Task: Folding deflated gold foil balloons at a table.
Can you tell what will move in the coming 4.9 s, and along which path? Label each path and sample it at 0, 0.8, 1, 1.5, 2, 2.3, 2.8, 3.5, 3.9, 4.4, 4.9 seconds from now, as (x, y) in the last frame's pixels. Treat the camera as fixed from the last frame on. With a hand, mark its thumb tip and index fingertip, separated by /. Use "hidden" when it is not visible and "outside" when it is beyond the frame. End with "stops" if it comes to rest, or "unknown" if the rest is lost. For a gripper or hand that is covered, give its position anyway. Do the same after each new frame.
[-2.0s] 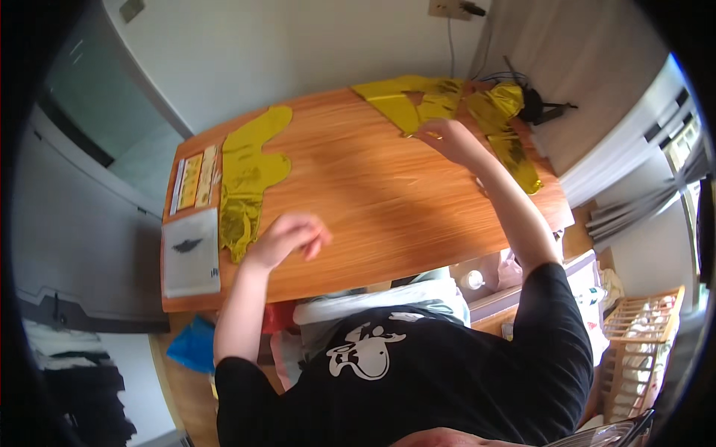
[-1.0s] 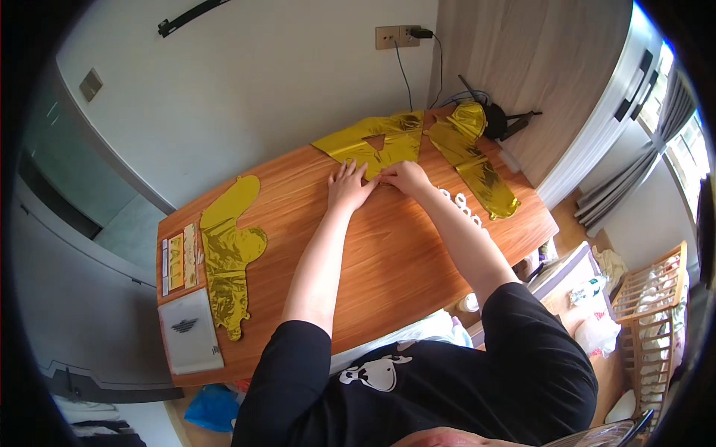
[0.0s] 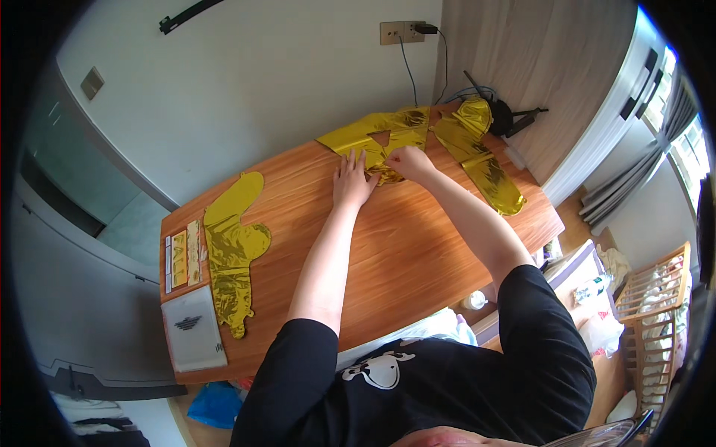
gold foil letter A balloon: (380, 134) (381, 82) (398, 46) (455, 27) (562, 256) (495, 385) (439, 283) (346, 250) (345, 243) (337, 245) (337, 245)
left hand: (380, 173)/(361, 149) (381, 176)/(360, 158) (392, 172)/(371, 153) (383, 171)/(361, 150) (445, 269)/(398, 195) (436, 369)/(448, 260) (415, 340)/(418, 317) (281, 272)/(263, 254) (314, 296)/(297, 270) (320, 301)/(307, 273) (317, 298)/(304, 269)
right hand: (387, 162)/(390, 163) (387, 26)/(388, 24) outside (477, 18)/(476, 7) (554, 331)/(581, 313) (513, 400)/(511, 378) (437, 241)/(428, 232) (356, 168)/(367, 146) (363, 179)/(378, 159) (380, 189)/(392, 167) (387, 192)/(397, 175)

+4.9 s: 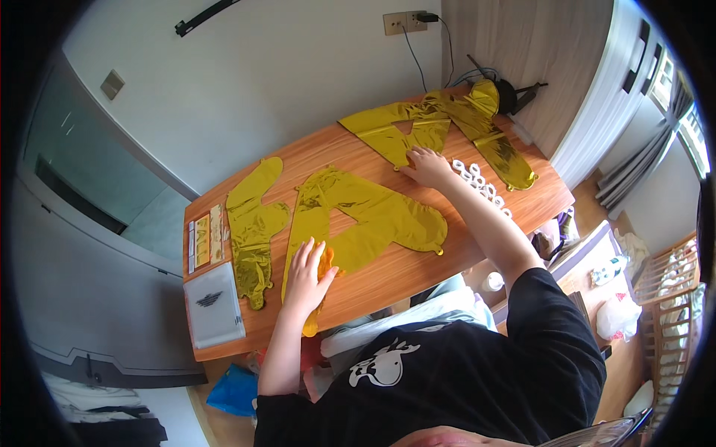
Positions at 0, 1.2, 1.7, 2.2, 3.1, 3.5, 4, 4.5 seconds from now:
gold foil letter F balloon: (249, 226) (249, 226) (249, 226) (249, 226) (251, 229) (251, 225) (255, 221) (287, 115)
left hand: (334, 270)/(322, 243) (325, 278)/(305, 246) (263, 293)/(243, 281) (269, 295)/(242, 289) (266, 293)/(243, 289) (269, 293)/(250, 286) (272, 292)/(252, 288) (267, 297)/(250, 292)
right hand: (400, 170)/(409, 154) (402, 166)/(410, 151) (373, 185)/(375, 166) (261, 289)/(259, 280) (255, 278)/(261, 274) (242, 262)/(254, 256) (253, 256)/(251, 238) (304, 84)/(320, 86)

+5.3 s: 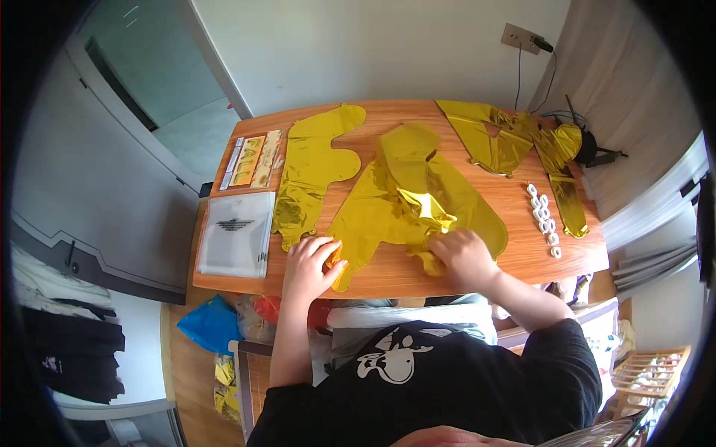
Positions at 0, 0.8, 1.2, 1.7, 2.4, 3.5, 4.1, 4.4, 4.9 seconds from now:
left hand: (344, 263)/(337, 244) (341, 262)/(335, 244) (336, 260)/(331, 242) (339, 248)/(343, 234) (559, 208)/(560, 206) (556, 211)/(558, 206) (559, 202)/(558, 201) (559, 203)/(556, 200) (563, 208)/(565, 197)
right hand: (444, 257)/(437, 241) (425, 281)/(423, 253) (427, 282)/(423, 254) (548, 222)/(553, 210) (562, 224)/(564, 221) (564, 220)/(565, 219) (569, 218)/(572, 216) (571, 216)/(571, 213) (572, 213)/(571, 215)

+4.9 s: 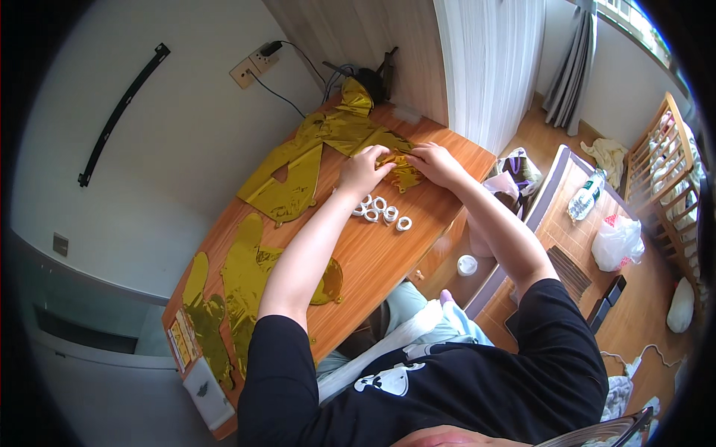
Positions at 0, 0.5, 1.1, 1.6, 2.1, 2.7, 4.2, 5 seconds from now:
gold foil letter L balloon: (364, 133) (364, 132) (376, 122) (351, 93) (350, 338) (284, 410) (261, 365) (256, 324)
left hand: (394, 165)/(387, 153) (392, 162)/(389, 159) (409, 180)/(388, 159) (319, 135)/(363, 114) (335, 353)/(337, 336) (315, 422)/(316, 419) (332, 413)/(325, 396) (287, 368)/(300, 353)
right hand: (407, 158)/(412, 158) (407, 159)/(411, 159) (391, 97)/(397, 99) (403, 151)/(386, 137) (430, 292)/(356, 269) (271, 371)/(266, 327) (320, 371)/(304, 364) (293, 266)/(282, 240)

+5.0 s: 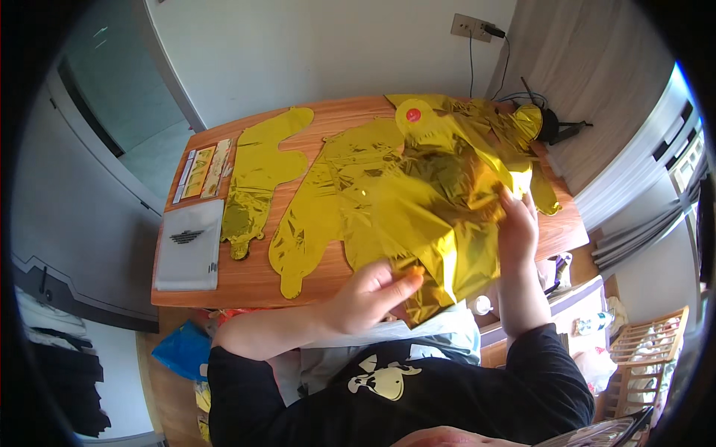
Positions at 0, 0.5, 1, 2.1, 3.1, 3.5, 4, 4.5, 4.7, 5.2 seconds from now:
gold foil letter L balloon: (445, 207) (383, 196) (375, 195) stops
left hand: (417, 277)/(432, 270) (356, 167)/(337, 135) (360, 197)/(344, 167) (351, 203)/(334, 165) (347, 197)/(330, 159) (345, 183)/(329, 155) (344, 187)/(337, 160) stops
right hand: (501, 190)/(497, 163) (409, 131)/(412, 124) (414, 193)/(409, 181) (414, 202)/(410, 191) (417, 199)/(411, 188) (419, 199)/(413, 189) (420, 201)/(414, 192) (420, 197)/(414, 188) (418, 184)/(414, 177) (402, 120)/(421, 119)

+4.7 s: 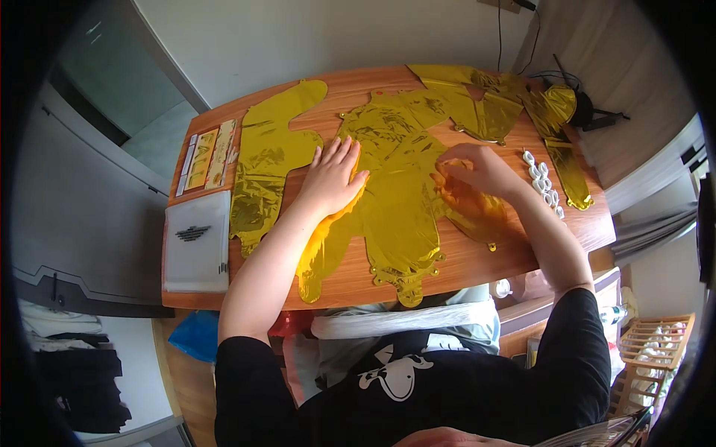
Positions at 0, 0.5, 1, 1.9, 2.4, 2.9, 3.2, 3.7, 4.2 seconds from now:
right hand: (447, 169)/(443, 161) (426, 93)/(445, 92) (427, 95)/(436, 100) (381, 106)/(409, 80) (419, 116)/(439, 67) (424, 99)/(444, 59) (403, 96)/(431, 68) (393, 97)/(388, 92) (384, 114)/(386, 100)

